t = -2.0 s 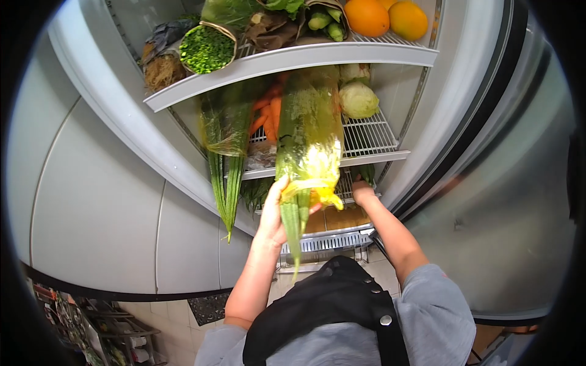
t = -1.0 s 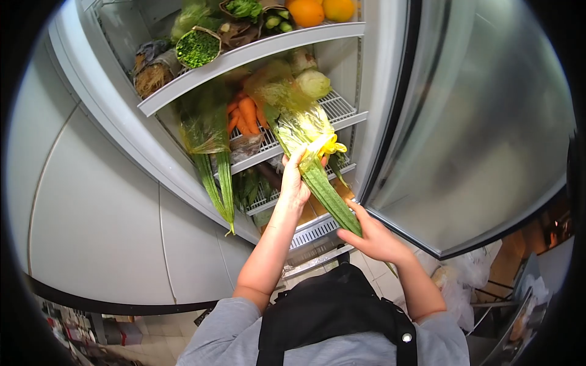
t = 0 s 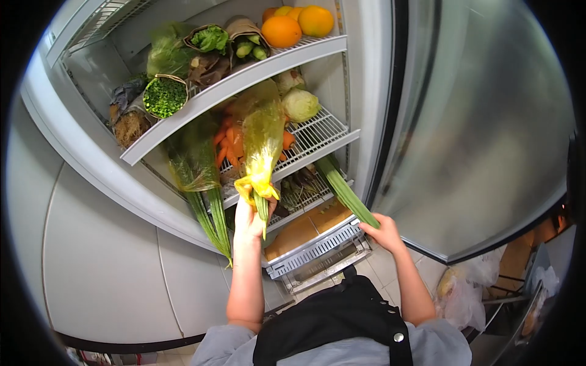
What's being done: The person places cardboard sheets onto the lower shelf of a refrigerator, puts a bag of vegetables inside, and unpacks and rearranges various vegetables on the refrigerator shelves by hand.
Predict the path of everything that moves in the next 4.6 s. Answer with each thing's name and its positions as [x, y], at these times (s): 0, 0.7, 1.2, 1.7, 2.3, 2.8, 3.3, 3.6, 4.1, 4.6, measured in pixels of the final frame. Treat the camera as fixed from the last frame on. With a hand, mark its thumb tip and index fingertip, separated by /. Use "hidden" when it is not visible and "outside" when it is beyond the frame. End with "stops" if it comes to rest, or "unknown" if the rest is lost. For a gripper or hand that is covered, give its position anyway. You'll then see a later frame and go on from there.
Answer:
yellow plastic bag: [262, 142] [263, 143] [266, 143] [266, 146] [267, 146] [267, 146] [269, 143] [269, 143] [269, 147] [275, 146]
long ridged green gourd: [346, 192] [328, 178] [317, 182] [321, 180] [321, 180] [332, 165] [333, 167] [329, 170] [328, 170] hidden
long ridged green gourd: [262, 174] [263, 177] [266, 172] [267, 174] [268, 178] [269, 177] [269, 174] [270, 175] [270, 177] [284, 174]
left hand: [247, 183]/[257, 176] [248, 189]/[259, 183] [253, 187]/[263, 182] [254, 187]/[264, 181] [253, 186]/[264, 182] [254, 187]/[267, 181] [254, 184]/[268, 180] [255, 185]/[268, 179] [254, 186]/[266, 179] [265, 183]/[276, 177]
right hand: [363, 226]/[367, 223] [336, 182]/[340, 180] [324, 182]/[325, 187] [321, 168]/[325, 165] [333, 166]/[335, 160] [328, 176]/[331, 167] [332, 180]/[333, 165] [335, 176]/[334, 163] [341, 179]/[340, 171] [322, 166]/[321, 159]

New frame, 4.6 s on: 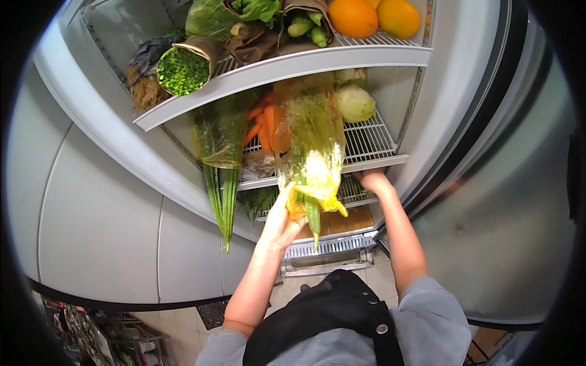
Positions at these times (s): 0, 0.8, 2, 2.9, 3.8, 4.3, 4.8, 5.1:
yellow plastic bag: [311, 146] [325, 150] [310, 157] [321, 163] [317, 186] [284, 200] [267, 264] [270, 262]
long ridged green gourd: [311, 181] [380, 240] [364, 176] hidden hidden hidden hidden hidden
long ridged green gourd: hidden hidden hidden [327, 190] [338, 213] [337, 240] [371, 211] [360, 179]
left hand: [288, 185]/[302, 181] [317, 176]/[337, 174] [303, 189]/[317, 182] [322, 201]/[340, 195] [297, 198]/[307, 179] [249, 201]/[261, 187] [257, 255]/[258, 246] [259, 264]/[259, 265]
right hand: [356, 175]/[358, 167] [405, 301]/[409, 273] [359, 177]/[361, 168] [350, 224]/[342, 225] [363, 267]/[360, 237] [389, 284]/[381, 252] [387, 259]/[389, 234] [363, 175]/[374, 160]

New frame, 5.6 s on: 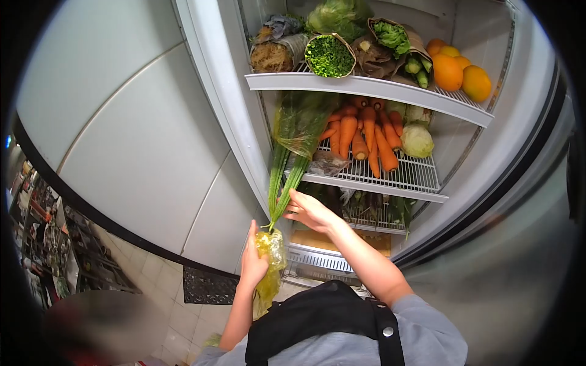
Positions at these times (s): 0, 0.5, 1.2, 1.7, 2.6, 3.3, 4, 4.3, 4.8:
yellow plastic bag: [269, 265] [275, 249] [311, 229] [291, 229] [275, 245] [259, 235] [300, 239] [317, 243] [323, 226]
yellow plastic bag: [300, 124] [310, 127] [323, 153] [313, 156] [313, 158] [310, 151] [318, 143] [319, 143] [340, 160]
pair of long ridged gourds: [287, 169] [316, 186] [362, 271] [392, 276] [401, 213] stops
left hand: [262, 253]/[254, 223] [258, 216]/[270, 212] [302, 167]/[311, 169] [280, 172]/[293, 174] [253, 215]/[248, 206] [312, 200]/[304, 179] [306, 191]/[306, 189] [330, 198]/[330, 193] [294, 174]/[318, 174]
right hand: [293, 193]/[280, 196] [308, 233]/[305, 216] [371, 338]/[374, 335] [378, 334]/[378, 334] [399, 199]/[409, 187] [325, 206]/[328, 189] [347, 179]/[351, 165] [344, 179]/[350, 171] [374, 202]/[373, 191]

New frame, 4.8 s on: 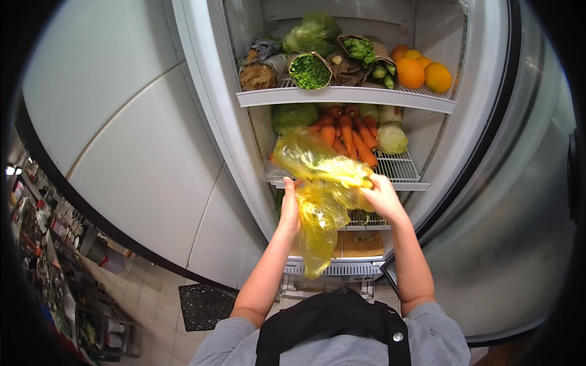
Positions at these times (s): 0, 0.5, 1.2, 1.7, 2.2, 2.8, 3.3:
yellow plastic bag: [319, 224] [314, 255] [294, 257] [300, 255] [311, 245] [347, 284] [389, 359]
yellow plastic bag: [325, 165] [323, 222] [275, 231] [280, 230] [291, 224] [354, 257] [400, 352]
long ridged green gourd: [334, 171] [387, 237] [391, 202] [392, 203] [383, 208] hidden hidden
left hand: [287, 179]/[307, 179] [287, 219]/[288, 212] [261, 233]/[265, 226] [268, 232]/[272, 226] [288, 229]/[290, 223] [351, 271]/[356, 260] [392, 352]/[390, 357]
right hand: [362, 192]/[359, 185] [432, 249]/[425, 244] [391, 201]/[400, 194] [379, 203]/[382, 190] [388, 201]/[388, 191] [341, 297]/[363, 277] outside

